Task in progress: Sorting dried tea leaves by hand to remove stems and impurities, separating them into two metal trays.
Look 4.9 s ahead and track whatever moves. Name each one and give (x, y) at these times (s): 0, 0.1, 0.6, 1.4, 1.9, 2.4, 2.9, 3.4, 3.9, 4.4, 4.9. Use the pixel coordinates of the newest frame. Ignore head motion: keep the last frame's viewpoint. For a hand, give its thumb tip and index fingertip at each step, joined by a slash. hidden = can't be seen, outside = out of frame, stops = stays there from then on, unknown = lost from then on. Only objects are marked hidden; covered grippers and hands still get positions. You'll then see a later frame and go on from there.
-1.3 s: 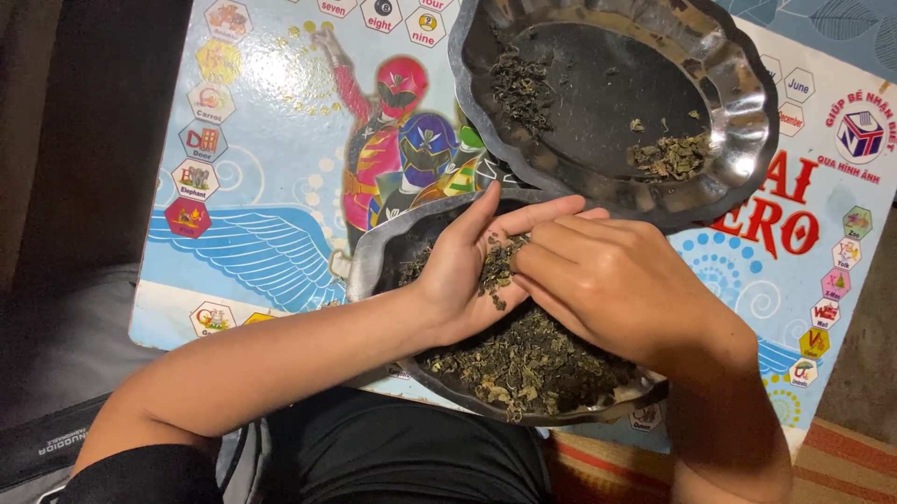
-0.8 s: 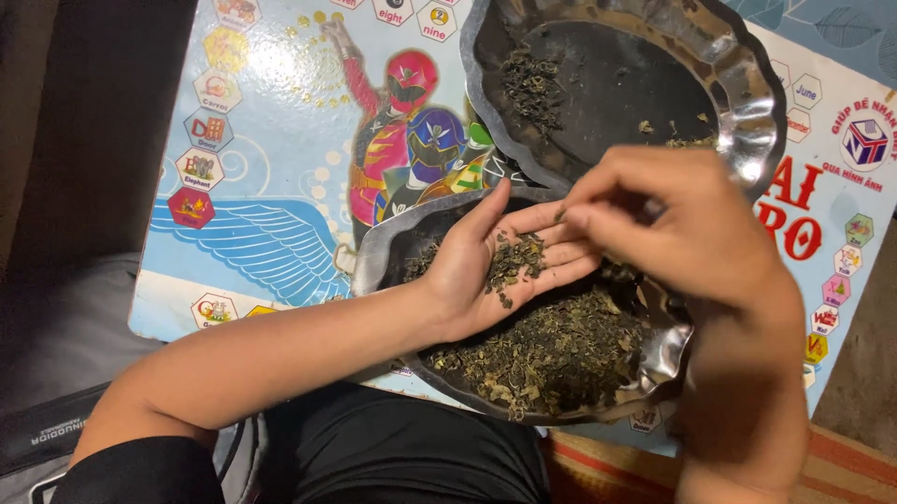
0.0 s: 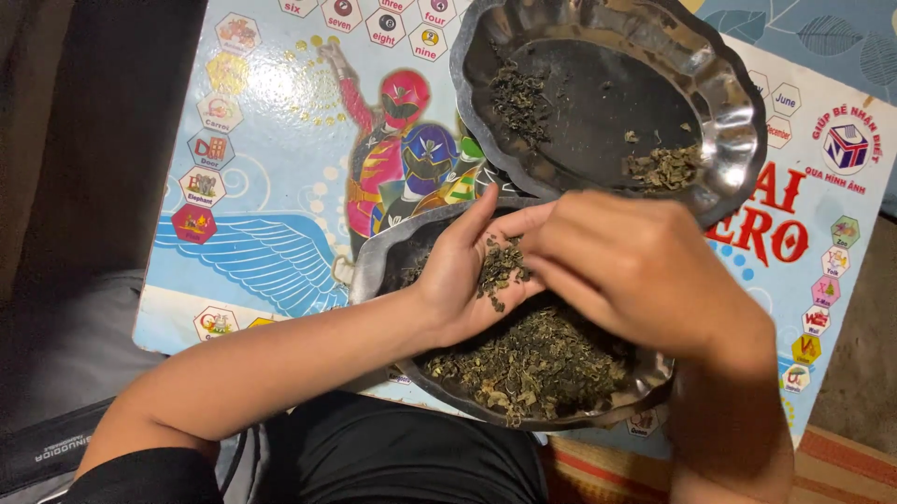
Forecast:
right hand: (528, 258)/(535, 261) (520, 286)/(529, 285) (508, 299)/(538, 315) (583, 94)/(587, 100) (506, 302)/(522, 307) (510, 290)/(535, 306) (562, 100)/(565, 106) (522, 286)/(516, 278) (511, 272)/(513, 275) (554, 239)/(548, 241) (627, 134)/(617, 141)

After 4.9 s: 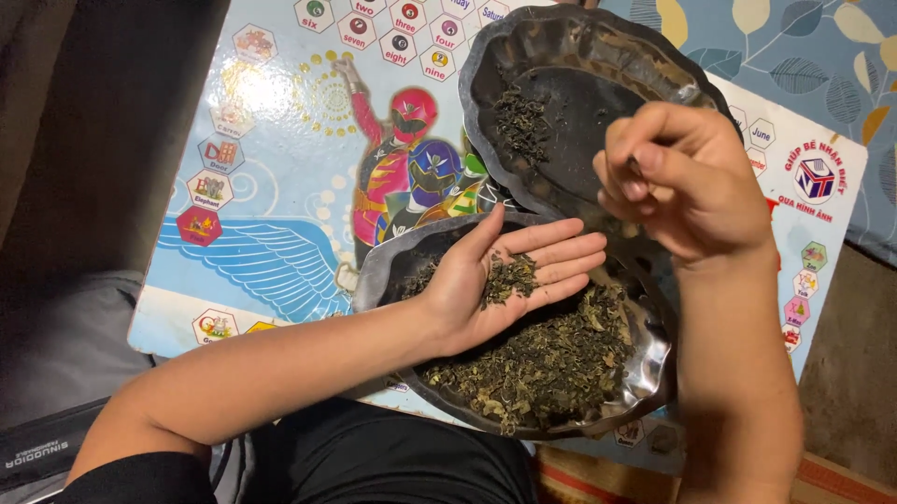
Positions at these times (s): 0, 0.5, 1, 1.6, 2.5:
right hand: (632, 159)/(623, 165) (584, 97)/(580, 101) (567, 214)/(557, 214) (522, 282)/(520, 281) (523, 285)/(530, 288)

